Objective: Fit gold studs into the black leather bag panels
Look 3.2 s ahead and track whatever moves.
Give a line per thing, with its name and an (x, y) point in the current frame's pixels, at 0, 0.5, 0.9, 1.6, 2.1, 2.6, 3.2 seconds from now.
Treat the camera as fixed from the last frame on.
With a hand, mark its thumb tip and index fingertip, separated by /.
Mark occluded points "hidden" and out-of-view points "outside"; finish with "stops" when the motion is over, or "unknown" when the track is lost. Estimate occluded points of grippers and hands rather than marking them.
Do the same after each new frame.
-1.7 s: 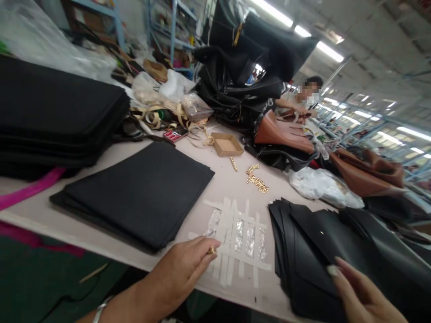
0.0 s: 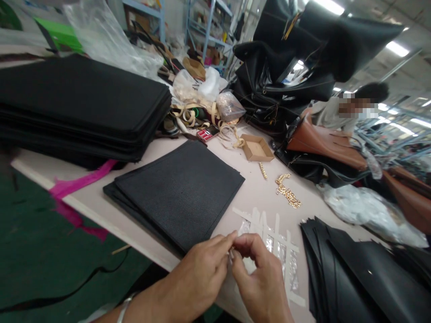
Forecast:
strip of gold studs: (231, 255) (233, 266) (228, 271) (212, 288) hidden hidden (145, 212)
left hand: (229, 257)/(247, 244) (230, 268)/(249, 278) (237, 269)/(245, 261) (233, 260)/(240, 258) (208, 259)/(215, 254) (140, 225)/(146, 220) (169, 198)/(177, 190)
right hand: (237, 253)/(231, 248) (245, 272)/(230, 267) (245, 283)/(227, 289) (244, 281)/(225, 283) (217, 265)/(204, 264) (186, 203)/(188, 208) (193, 197)/(185, 198)

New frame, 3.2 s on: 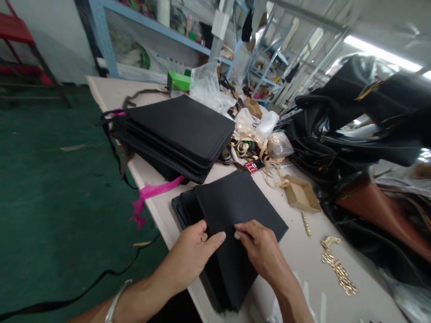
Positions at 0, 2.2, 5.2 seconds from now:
black leather panel: (239, 224) outside (284, 317)
left hand: (230, 234)/(231, 222) (282, 321)/(258, 308) outside
right hand: (239, 233)/(231, 230) (295, 315)/(280, 305) (322, 253)/(324, 254)

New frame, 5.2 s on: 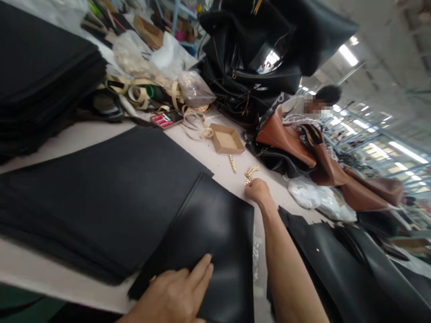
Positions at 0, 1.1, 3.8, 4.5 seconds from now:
black leather panel: (209, 247) (203, 243) (297, 268) (314, 285)
gold stud: hidden (208, 263) (300, 285) (317, 288)
left hand: (193, 314)/(212, 272) outside/(208, 283) outside/(325, 322) outside
right hand: (242, 185)/(245, 184) (212, 260)/(207, 266) (298, 207)/(294, 194) outside/(325, 295)

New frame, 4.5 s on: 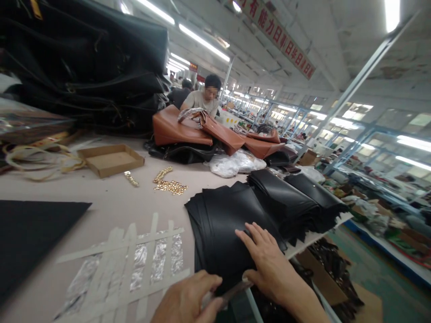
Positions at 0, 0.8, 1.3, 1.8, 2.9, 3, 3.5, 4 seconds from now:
black leather panel: (228, 233) (231, 230) (230, 228) (243, 222) hidden hidden hidden hidden
black leather panel: (30, 240) (30, 240) (30, 240) (30, 240) (30, 240) (30, 240) (30, 240) outside
gold stud: (207, 238) (236, 230) (235, 229) (250, 226) hidden hidden hidden hidden
left hand: (210, 300)/(222, 288) (205, 238)/(207, 232) (199, 227)/(203, 226) (218, 230)/(215, 222) outside outside unknown
right hand: (250, 273)/(236, 234) (250, 258)/(242, 249) (261, 210)/(259, 204) (265, 219)/(258, 218) unknown

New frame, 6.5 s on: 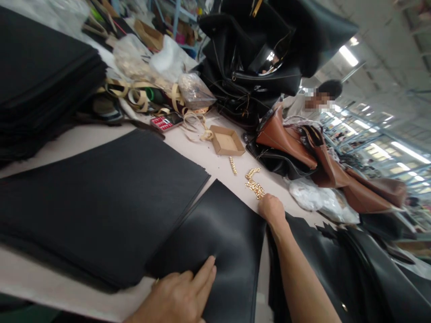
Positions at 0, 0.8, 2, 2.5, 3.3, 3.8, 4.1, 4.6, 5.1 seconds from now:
black leather panel: (215, 251) (215, 248) (206, 242) (267, 246) (323, 271) stops
strip of gold studs: hidden hidden hidden hidden (193, 313) hidden hidden hidden (35, 303)
gold stud: hidden (219, 258) (205, 251) (245, 225) (320, 254) stops
left hand: (194, 314)/(214, 274) (209, 322)/(217, 276) unknown
right hand: (260, 200)/(263, 201) (219, 262)/(214, 268) (233, 213)/(242, 193) (338, 234)/(321, 228) outside/(267, 308) (177, 301)/(166, 283) (174, 296)/(161, 281) (169, 290)/(156, 284) (143, 229)/(142, 220)

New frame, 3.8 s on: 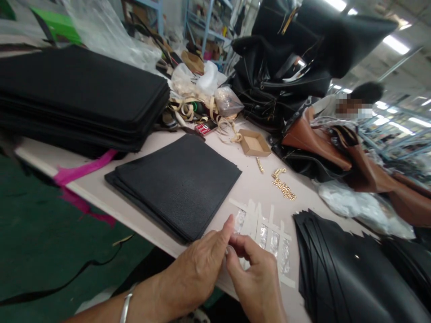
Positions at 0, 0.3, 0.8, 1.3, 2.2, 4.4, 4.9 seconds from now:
black leather panel: (182, 182) (182, 182) (182, 182) (182, 182) (172, 197) hidden hidden
left hand: (223, 255)/(232, 221) (217, 254)/(228, 222) (214, 248)/(225, 216) (166, 221)/(172, 208) (155, 219)/(165, 225) unknown
right hand: (229, 250)/(220, 237) (226, 248)/(216, 236) (221, 244)/(213, 238) (204, 199)/(201, 194) (180, 209)/(176, 209) (294, 200)/(289, 197) (280, 192)/(284, 190)

